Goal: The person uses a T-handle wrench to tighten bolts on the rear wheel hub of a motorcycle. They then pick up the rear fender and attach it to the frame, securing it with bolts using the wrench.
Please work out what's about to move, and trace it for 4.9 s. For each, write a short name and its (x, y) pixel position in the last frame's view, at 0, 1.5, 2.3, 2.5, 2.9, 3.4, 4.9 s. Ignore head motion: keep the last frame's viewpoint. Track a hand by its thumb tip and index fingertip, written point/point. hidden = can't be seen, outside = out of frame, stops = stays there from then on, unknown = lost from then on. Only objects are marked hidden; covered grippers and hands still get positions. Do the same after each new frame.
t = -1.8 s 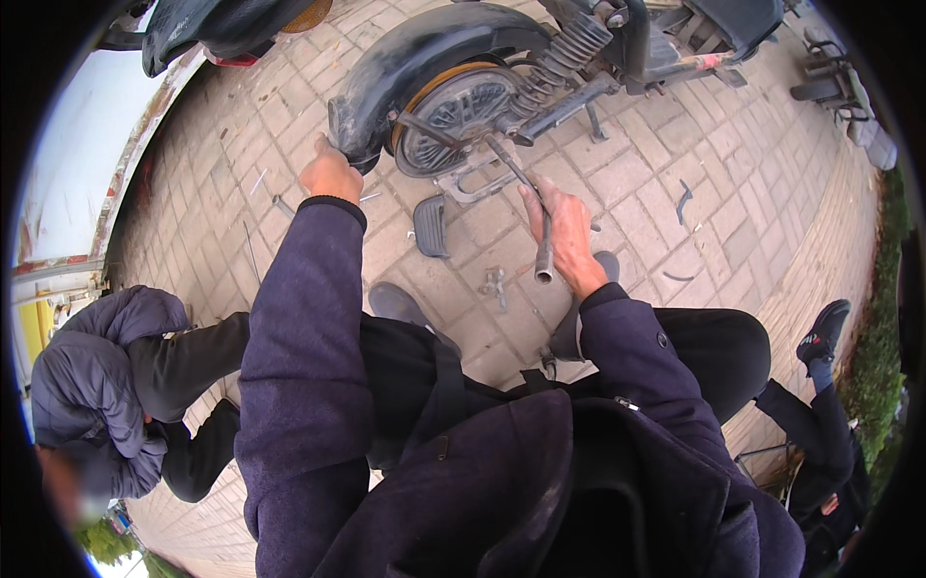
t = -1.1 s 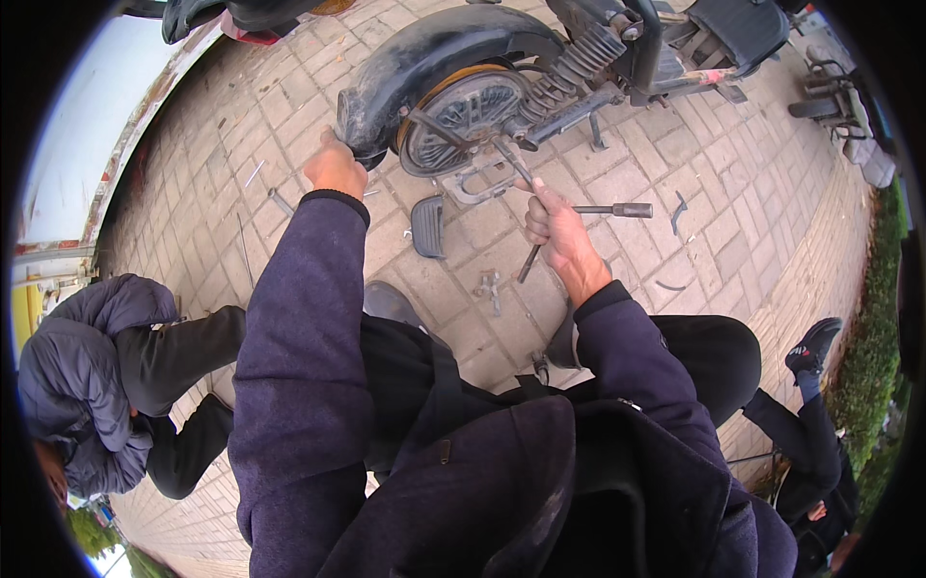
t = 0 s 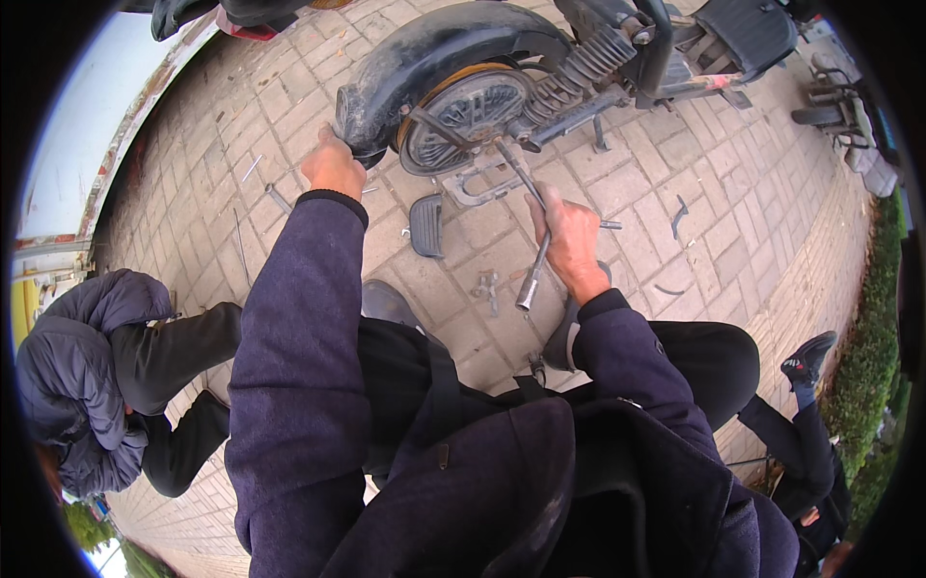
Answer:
Y-shaped three-way socket wrench: (551, 218) (542, 217) (552, 221) (555, 218) (550, 219) (549, 220) (326, 287)
left hand: (319, 123)/(332, 137) (320, 124)/(331, 137) (320, 124)/(329, 137) (319, 123)/(329, 137) (320, 124)/(330, 137) (323, 124)/(330, 136) (266, 261)/(295, 252)
right hand: (528, 200)/(543, 197) (524, 198)/(535, 190) (531, 199)/(542, 193) (531, 198)/(542, 190) (529, 202)/(540, 192) (529, 199)/(541, 190) (714, 326)/(720, 270)

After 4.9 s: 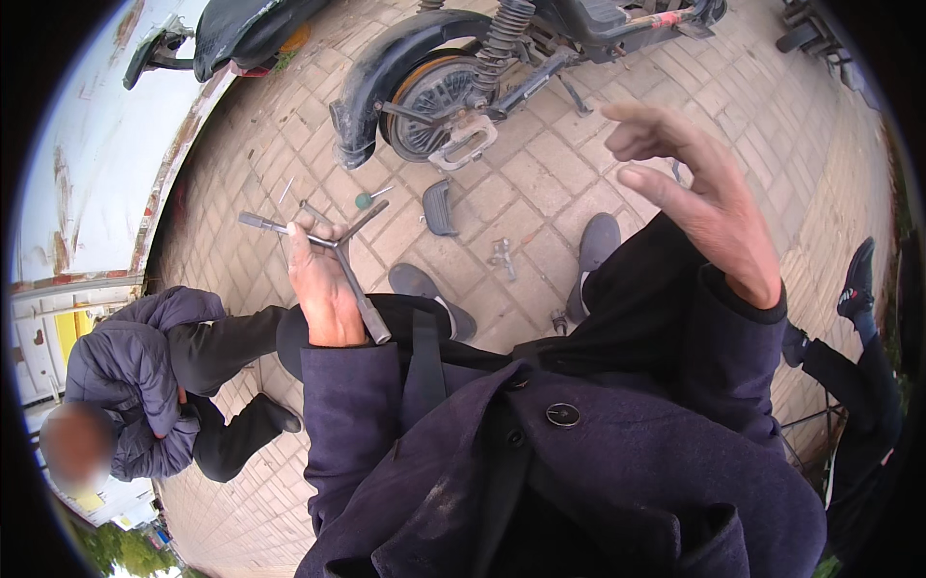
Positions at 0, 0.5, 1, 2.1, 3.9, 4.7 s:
Y-shaped three-way socket wrench: (337, 244) (269, 236) (295, 215) (266, 232) (62, 259) (156, 81)
round padded rolling stool: hidden hidden hidden hidden (99, 182) outside
left hand: (289, 227)/(311, 221) (231, 204)/(247, 199) (251, 189)/(272, 183) (241, 222)/(260, 208) (62, 241)/(71, 239) (161, 70)/(163, 81)
right hand: (639, 178)/(630, 132) (606, 365)/(603, 363) (648, 324)/(640, 323) (571, 377)/(573, 368) (90, 179)/(124, 154) outside

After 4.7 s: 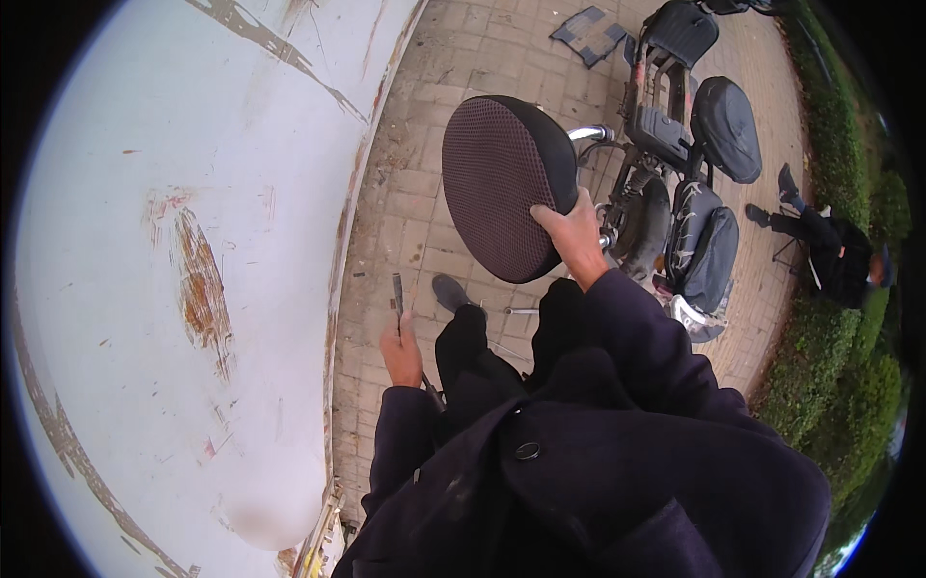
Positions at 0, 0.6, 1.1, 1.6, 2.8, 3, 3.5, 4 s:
Y-shaped three-way socket wrench: (402, 329) (427, 112) (546, 64) (537, 112) (595, 142) (588, 145) (561, 153) (563, 157)
round padded rolling stool: (509, 188) (534, 152) (558, 134) (479, 172) hidden hidden hidden hidden
left hand: (405, 315)/(410, 322) (437, 99)/(443, 117) (560, 57)/(556, 69) (550, 107)/(544, 117) (617, 131)/(611, 140) (613, 137)/(606, 145) (584, 147)/(576, 154) (587, 153)/(578, 160)
right hand: (541, 210)/(563, 194) (549, 171)/(567, 183) (549, 156)/(569, 166) (471, 187)/(485, 197) (473, 190)/(468, 194) (557, 214)/(551, 214) (621, 236)/(618, 237) (622, 239)/(617, 239)

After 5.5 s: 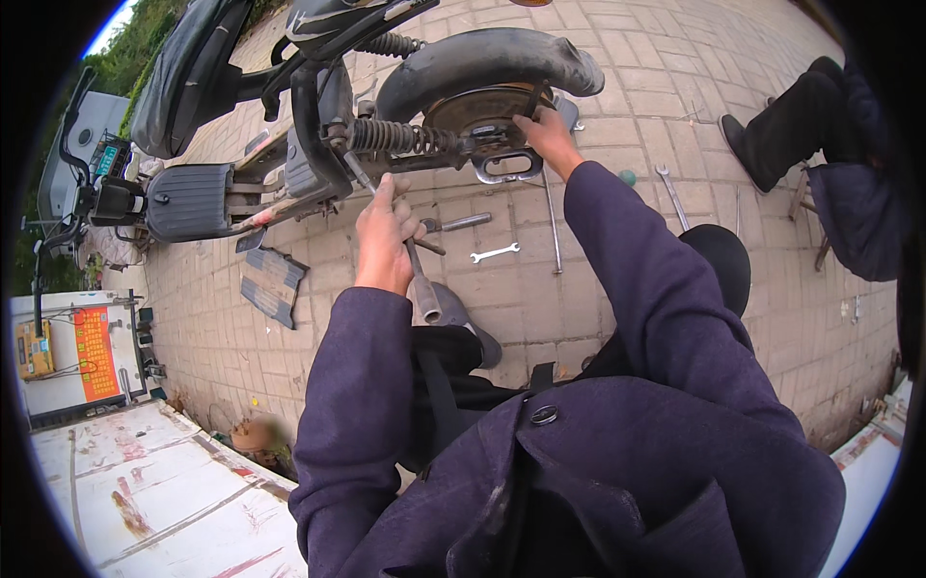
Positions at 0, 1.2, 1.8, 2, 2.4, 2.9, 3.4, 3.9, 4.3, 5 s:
Y-shaped three-way socket wrench: (401, 231) (413, 185) (414, 181) (413, 183) (415, 189) (471, 216) (493, 200) (484, 204) (427, 252) (493, 259)
left hand: (387, 177)/(409, 186) (386, 138)/(402, 131) (391, 130)/(406, 130) (395, 133)/(405, 133) (400, 145)/(412, 143) (472, 167)/(481, 168) (484, 148)/(492, 149) (481, 154)/(486, 156) (407, 218)/(426, 218) (454, 241)/(475, 237)
right hand: (514, 115)/(521, 124) (507, 107)/(508, 120) (512, 118)/(513, 129) (511, 123)/(513, 130) (509, 129)/(510, 134) (504, 128)/(506, 133) (505, 129)/(506, 136) (505, 127)/(505, 136) (509, 130)/(516, 136) (500, 252)/(494, 245)

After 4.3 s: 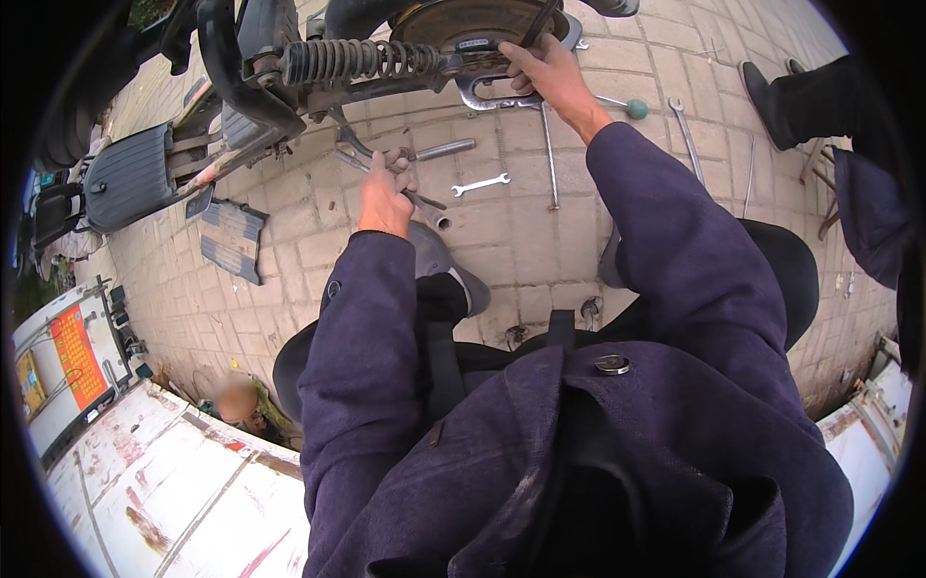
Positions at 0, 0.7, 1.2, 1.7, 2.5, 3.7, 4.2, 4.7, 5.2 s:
Y-shaped three-way socket wrench: (401, 189) (482, 197) (532, 166) (751, 88) (753, 97) (724, 126) (715, 130) (618, 140) (612, 148)
small bolt: hidden hidden hidden hidden hidden hidden (444, 96) (410, 100) (432, 84)
left hand: (374, 151)/(398, 149) (432, 175)/(458, 169) (480, 135)/(507, 129) (446, 207)/(450, 209) (448, 207)/(447, 209) (534, 184)/(530, 182) (422, 110)/(436, 93) (387, 103)/(419, 96) (422, 95)/(445, 101)
right hand: (507, 45)/(513, 51) (493, 195)/(483, 181) (517, 163)/(512, 155) (737, 98)/(730, 98) (742, 111)/(756, 124) (720, 141)/(740, 146) (689, 106)/(648, 86) (581, 126)/(557, 114) (581, 139)/(561, 123)

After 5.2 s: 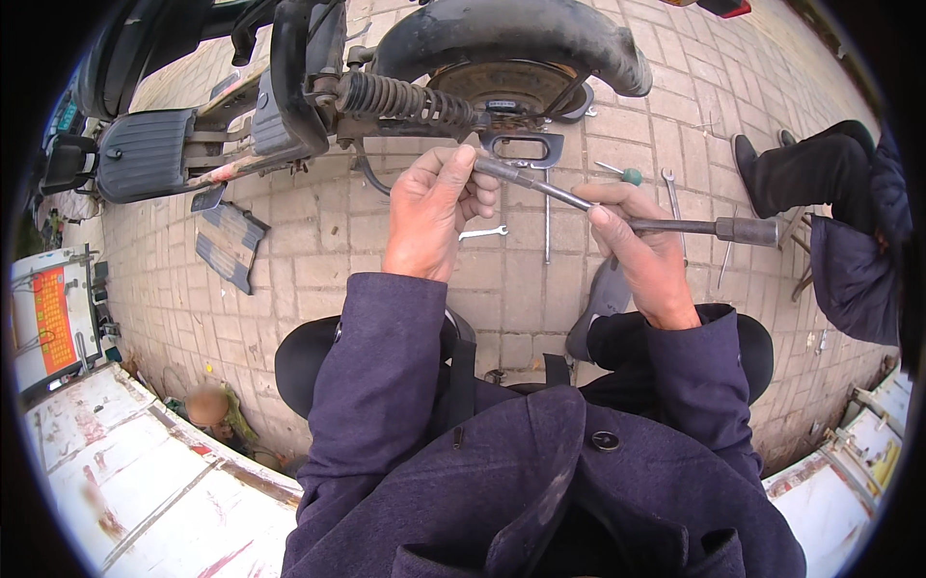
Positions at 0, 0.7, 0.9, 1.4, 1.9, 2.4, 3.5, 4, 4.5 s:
Y-shaped three-way socket wrench: (613, 220) (548, 224) (548, 205) (541, 202) (537, 203) (534, 205) (503, 212) stops
left hand: (463, 150)/(480, 159) (502, 138)/(513, 142) (507, 122)/(520, 125) (506, 122)/(519, 126) (498, 123)/(510, 126) (493, 122)/(508, 124) (436, 220)/(453, 228) (441, 213)/(455, 239) (478, 213)/(487, 231)
right hand: (590, 211)/(574, 194) (536, 209)/(528, 223) (536, 189)/(530, 206) (532, 186)/(528, 205) (525, 189)/(521, 201) (520, 190)/(519, 204) (516, 179)/(489, 201) (516, 208)/(496, 230) (491, 208)/(507, 198)

